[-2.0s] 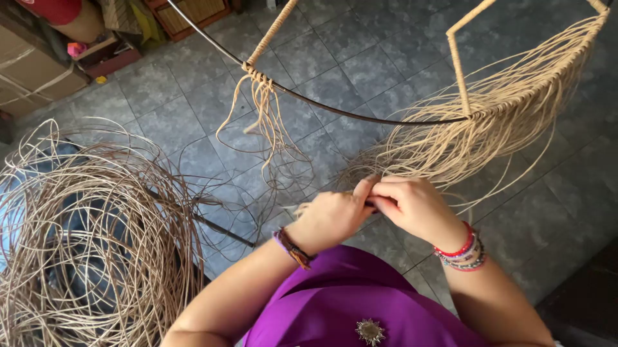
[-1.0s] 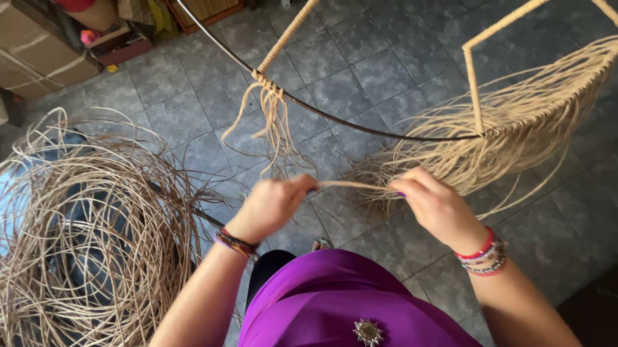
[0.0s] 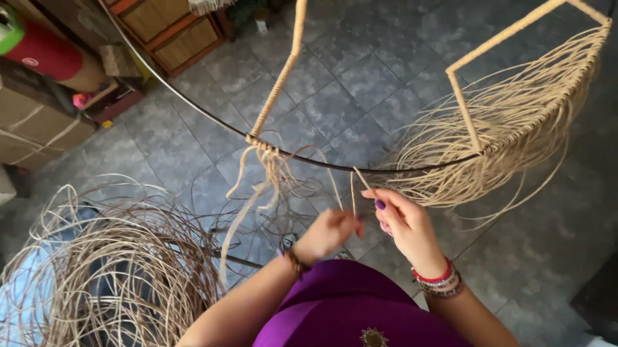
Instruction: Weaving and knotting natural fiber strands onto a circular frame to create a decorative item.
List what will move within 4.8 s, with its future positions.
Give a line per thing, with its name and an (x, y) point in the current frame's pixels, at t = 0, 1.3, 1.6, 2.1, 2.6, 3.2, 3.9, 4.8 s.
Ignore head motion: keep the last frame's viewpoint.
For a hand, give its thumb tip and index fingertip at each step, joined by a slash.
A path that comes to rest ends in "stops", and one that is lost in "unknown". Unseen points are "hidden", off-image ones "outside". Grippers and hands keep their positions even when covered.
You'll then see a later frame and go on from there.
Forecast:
tan fiber strand: (353, 188) (373, 188) (364, 181) (364, 185) (364, 199) (350, 222) (332, 149) (346, 233)
left hand: (356, 219)/(360, 236) (278, 219)/(284, 230) (323, 209)/(323, 214) (321, 172)/(320, 171) (345, 212)/(358, 186) (336, 234)/(356, 231) (323, 130)/(332, 166) (349, 261)/(352, 257)
right hand: (379, 203)/(366, 194) (395, 206)/(386, 209) (385, 209)/(377, 210) (386, 213)/(376, 215) (374, 227)/(364, 226) (351, 228)/(339, 222) (374, 235)/(364, 228) (356, 250)/(351, 241)

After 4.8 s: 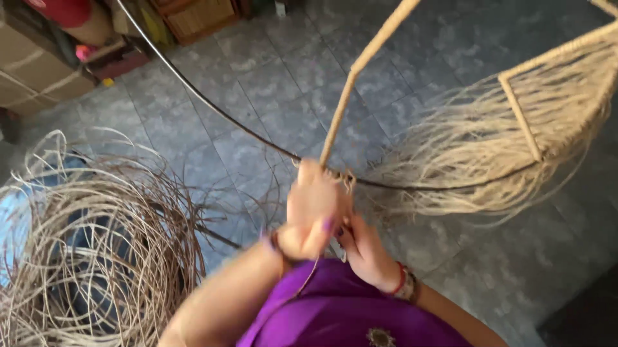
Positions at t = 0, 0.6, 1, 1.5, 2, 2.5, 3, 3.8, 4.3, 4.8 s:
tan fiber strand: (333, 207) (277, 222) (290, 219) (314, 196) hidden hidden hidden hidden hidden hidden
tan fiber strand: hidden hidden hidden hidden hidden hidden (139, 286) (113, 302) (98, 293) (111, 288)
left hand: (333, 223)/(336, 225) (291, 236)/(292, 258) (308, 234)/(305, 237) (293, 227)/(308, 207) (206, 266)/(206, 245) (97, 321)/(96, 300) (105, 319)/(111, 305) (2, 336)/(12, 333) (21, 307)/(48, 288) (54, 287)/(76, 272)
right hand: (341, 229)/(337, 222) (334, 194)/(335, 183) (317, 186)/(334, 188) (343, 164)/(347, 161) (257, 255)/(241, 248) (164, 272)/(138, 267) (161, 268)/(158, 268) (161, 274)/(172, 270) (174, 258)/(174, 264) (170, 258)/(166, 271)

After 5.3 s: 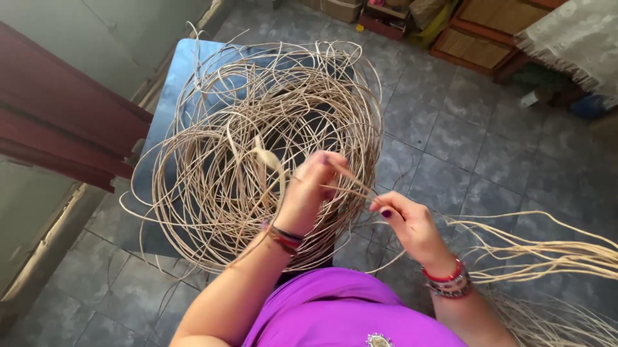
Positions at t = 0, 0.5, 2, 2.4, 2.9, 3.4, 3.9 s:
tan fiber strand: (343, 178) (337, 189) (325, 179) (333, 185) (329, 186) (326, 201) (313, 172)
left hand: (327, 159)/(342, 162) (323, 169)/(336, 178) (245, 129)/(260, 141) (309, 154)/(327, 162) (325, 161)/(339, 163) (259, 134)/(280, 142) (245, 131)/(267, 140)
right hand: (383, 208)/(371, 208) (369, 195)/(352, 193) (398, 196)/(383, 203) (360, 196)/(344, 191) (345, 186)/(330, 185) (382, 203)/(366, 204) (366, 198)/(348, 205)

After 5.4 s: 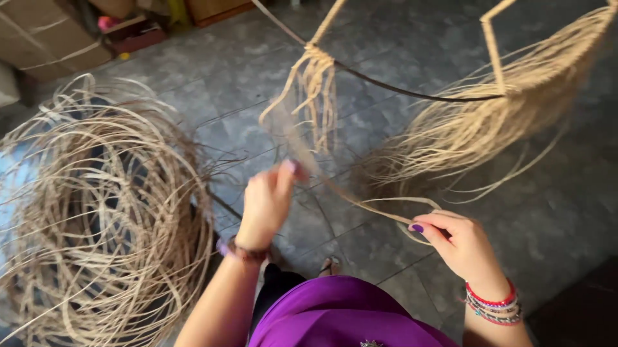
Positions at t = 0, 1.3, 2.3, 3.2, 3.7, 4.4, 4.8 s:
tan fiber strand: (352, 200) (416, 161) (361, 136) (348, 129) (396, 48) (377, 113) (392, 99)
left hand: (291, 164)/(307, 182) (340, 160)/(350, 148) (324, 129)/(339, 127) (303, 112)/(309, 107) (374, 158)/(379, 148) (387, 167)/(383, 170) (386, 87)/(383, 81)
right hand: (421, 225)/(414, 225) (450, 174)/(445, 175) (390, 141)/(386, 154) (397, 156)/(389, 155) (427, 67)/(416, 56) (387, 131)/(371, 125) (390, 114)/(399, 102)

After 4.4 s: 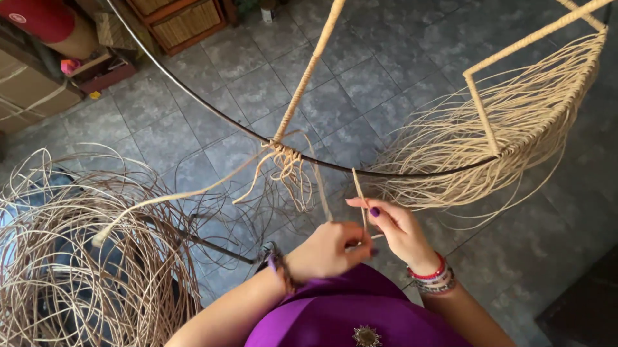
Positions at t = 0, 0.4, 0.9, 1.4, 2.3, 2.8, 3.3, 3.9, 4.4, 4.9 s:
tan fiber strand: (357, 188) (375, 184) (359, 200) (340, 190) (355, 175) (347, 169) (346, 167) (329, 188) (304, 182) (297, 147)
left hand: (375, 251)/(371, 252) (364, 174)/(359, 167) (331, 183)/(349, 167) (240, 175)/(232, 182) (272, 166)/(270, 166) (270, 164)/(266, 149) (205, 171)/(211, 162) (258, 188)/(258, 157) (305, 139)/(305, 176) (260, 80)/(271, 121)
right hand: (370, 210)/(353, 202) (372, 189)/(380, 178) (369, 197)/(365, 197) (364, 192)/(357, 196) (370, 182)/(363, 188) (364, 182)/(360, 191) (368, 182)/(362, 190) (345, 200)/(332, 201) (339, 198)/(335, 186) (326, 207)/(310, 206)

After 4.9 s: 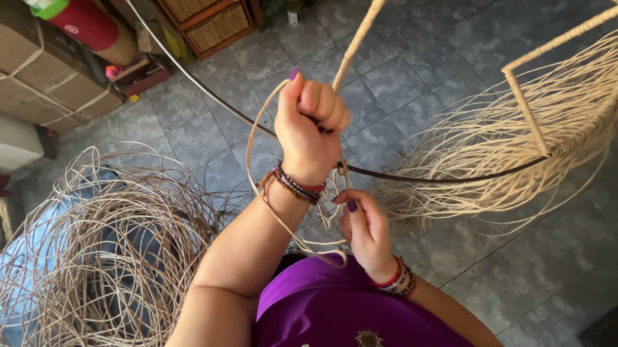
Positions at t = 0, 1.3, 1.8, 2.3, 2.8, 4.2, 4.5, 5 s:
tan fiber strand: (333, 140) (247, 235) (328, 235) (307, 249) hidden hidden hidden hidden
tan fiber strand: hidden hidden hidden hidden hidden outside (126, 346) (129, 341)
left hand: (296, 76)/(304, 117) (286, 239)/(287, 259) (312, 231)/(334, 221) (202, 280)/(207, 262) outside/(87, 335) outside (74, 340)/(78, 316) (125, 338)/(135, 328)
right hand: (356, 203)/(339, 201) (335, 199)/(344, 202) (357, 181)/(359, 175) (239, 287)/(225, 287) (151, 256)/(142, 242) (175, 323)/(180, 333) (150, 325)/(146, 336) (152, 305)/(156, 315)

